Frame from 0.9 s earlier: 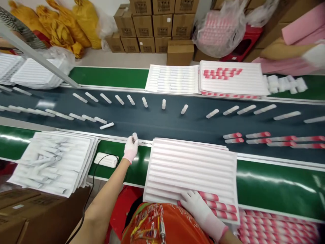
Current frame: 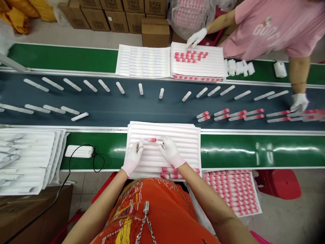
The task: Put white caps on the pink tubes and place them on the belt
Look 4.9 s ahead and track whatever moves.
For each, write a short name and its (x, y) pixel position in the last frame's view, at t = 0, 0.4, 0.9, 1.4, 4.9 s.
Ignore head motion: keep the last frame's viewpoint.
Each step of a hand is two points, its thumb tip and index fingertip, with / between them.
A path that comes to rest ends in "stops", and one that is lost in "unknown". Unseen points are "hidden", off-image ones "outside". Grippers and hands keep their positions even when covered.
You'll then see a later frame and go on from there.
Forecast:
white tube: (141, 143) (127, 142) (127, 145) (136, 149) (178, 109)
pink gradient cap: (152, 140) (148, 137) (142, 133) (156, 137) (183, 106)
left hand: (143, 147)/(142, 144) (132, 146)/(131, 144) (134, 144)/(139, 142) (144, 146)/(148, 141) unknown
right hand: (161, 145)/(156, 141) (151, 134)/(143, 132) (148, 130)/(148, 133) (157, 129)/(159, 124) (183, 111)/(184, 111)

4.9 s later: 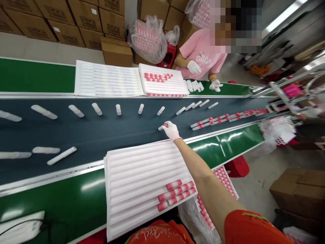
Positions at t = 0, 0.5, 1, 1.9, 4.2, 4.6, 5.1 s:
white tube: (161, 128) (206, 136) stops
pink gradient cap: (166, 125) (212, 134) stops
white tube: hidden (139, 174) (144, 174) (165, 177) (209, 141) stops
pink gradient cap: hidden (171, 187) (171, 182) (174, 163) (208, 134) stops
white tube: hidden hidden hidden hidden (170, 174) (211, 190) (246, 199)
pink gradient cap: hidden hidden hidden hidden (189, 201) (276, 200) (262, 188)
right hand: (164, 127)/(165, 127) (164, 152)/(161, 148) (171, 182)/(171, 185) (173, 164)/(166, 154) (169, 202)/(161, 203) (171, 166)/(170, 160) (177, 156)/(172, 147)

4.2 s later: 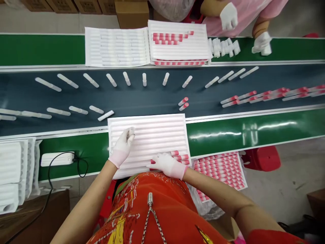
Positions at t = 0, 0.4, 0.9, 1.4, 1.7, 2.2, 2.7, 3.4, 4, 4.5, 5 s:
white tube: (131, 133) (134, 142) (136, 145) (139, 135) (161, 98) (162, 106) (162, 106) (162, 106) (162, 106) (161, 100) (164, 97)
pink gradient cap: (153, 162) hidden (151, 134) hidden (165, 92) (164, 109) (164, 109) (164, 109) (164, 109) (159, 103) (166, 93)
white tube: hidden hidden hidden hidden hidden (123, 140) (134, 140) (133, 133) (143, 128) (145, 91) (161, 99)
pink gradient cap: hidden (154, 167) (154, 167) (154, 167) (154, 167) (150, 164) (148, 130) (147, 126) (148, 122) (146, 90) (163, 96)
left hand: (134, 134)/(134, 131) (141, 140)/(144, 137) (147, 140)/(149, 141) (154, 138)/(152, 137) (127, 143)/(124, 136) (125, 145)/(125, 141) (144, 141)/(144, 136) (140, 139)/(142, 134) (149, 136)/(151, 133) (148, 105)/(147, 102) (161, 107)/(162, 103)
right hand: (159, 167)/(152, 166) (158, 136)/(158, 131) (160, 126)/(160, 118) (149, 133)/(148, 126) (163, 99)/(163, 95) (154, 166)/(150, 165) (153, 127)/(155, 126) (155, 125)/(157, 124) (152, 128)/(148, 123) (161, 105)/(159, 106) (164, 103)/(162, 99)

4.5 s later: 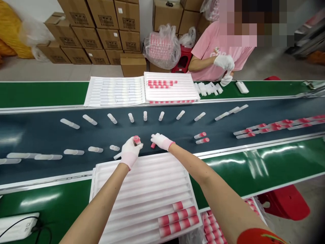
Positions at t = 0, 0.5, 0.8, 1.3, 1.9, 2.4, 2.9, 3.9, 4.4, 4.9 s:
white tube: (155, 141) (158, 138) (162, 142) stops
pink gradient cap: (153, 146) (160, 135) (165, 140) stops
white tube: (135, 142) (154, 140) (160, 145) stops
pink gradient cap: (137, 140) (156, 138) (163, 142) stops
white tube: (119, 155) (119, 155) (119, 155) (133, 150) (136, 157) (134, 155) (117, 178) (127, 195) (134, 204) (164, 144)
pink gradient cap: (164, 221) (164, 221) (164, 221) (164, 221) (164, 221) (164, 221) (160, 210) (152, 181) (149, 194) (171, 143)
left hand: (142, 144)/(140, 141) (156, 144)/(157, 139) (137, 150)/(138, 142) (138, 155)/(137, 151) (142, 159)/(138, 158) (136, 157)/(135, 157) (113, 175)/(110, 166) (117, 198)/(117, 186) (126, 188)/(126, 214) (143, 151)/(137, 139)
right hand: (156, 142)/(154, 143) (159, 140)/(157, 136) (172, 142)/(168, 135) (185, 182)/(187, 173) (186, 187)/(185, 183) (182, 193)/(183, 186) unknown

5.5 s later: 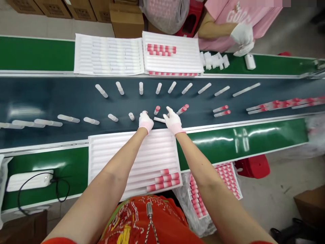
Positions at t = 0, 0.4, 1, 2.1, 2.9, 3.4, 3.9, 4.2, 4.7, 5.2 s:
white tube: (156, 113) (156, 113) (166, 108) (164, 107) (169, 106) (170, 108) (194, 113) stops
pink gradient cap: (158, 108) (158, 108) (172, 101) (161, 111) (165, 105) (173, 104) (200, 110) stops
white tube: (159, 120) (167, 120) (169, 122) (134, 148) (123, 152) (126, 154) (129, 156) (134, 158) (149, 164) (152, 163)
pink gradient cap: hidden hidden hidden (165, 172) (165, 172) (165, 172) (166, 169) (167, 168) (162, 152) (163, 156)
left hand: (150, 120)/(148, 113) (163, 123)/(164, 120) (172, 121)/(169, 119) (130, 151)/(134, 144) (122, 154)/(122, 149) unknown
right hand: (164, 115)/(166, 107) (172, 122)/(171, 117) (168, 110)/(163, 107) (166, 116)/(169, 105) (164, 106)/(167, 104) (166, 110)/(167, 108) (165, 169)/(158, 167) (166, 171)/(166, 175) (159, 154)/(156, 147) (162, 157)/(156, 147)

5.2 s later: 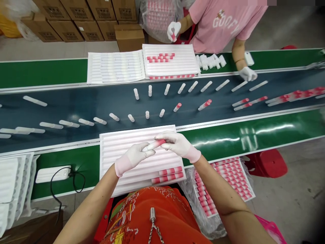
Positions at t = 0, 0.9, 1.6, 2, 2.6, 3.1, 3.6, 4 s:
white tube: (151, 146) (183, 112) (188, 109) stops
pink gradient cap: (160, 142) (186, 109) (192, 106) stops
white tube: (162, 113) (167, 110) (150, 142) (153, 139) (172, 114) (168, 111) stops
pink gradient cap: (163, 173) (163, 173) (163, 145) (161, 131) (179, 108) (162, 110) stops
white tube: (147, 115) (147, 115) (147, 115) (147, 115) (147, 115) (157, 108) (132, 145) (149, 144)
pink gradient cap: hidden hidden (156, 180) (156, 180) (156, 180) (156, 180) (155, 178) (161, 136)
left hand: (155, 150)/(152, 153) (171, 115)/(170, 111) (148, 135)/(151, 137) (155, 145)/(153, 147) (162, 126)/(155, 113) (157, 108)/(156, 108) (138, 145)/(139, 144) (153, 149)/(152, 148)
right hand: (161, 146)/(156, 137) (182, 114)/(188, 107) (160, 144)/(160, 141) (160, 136)/(154, 128) (174, 114)/(174, 110) (169, 127)/(168, 120) (153, 177)/(154, 179) (159, 139)/(157, 133)

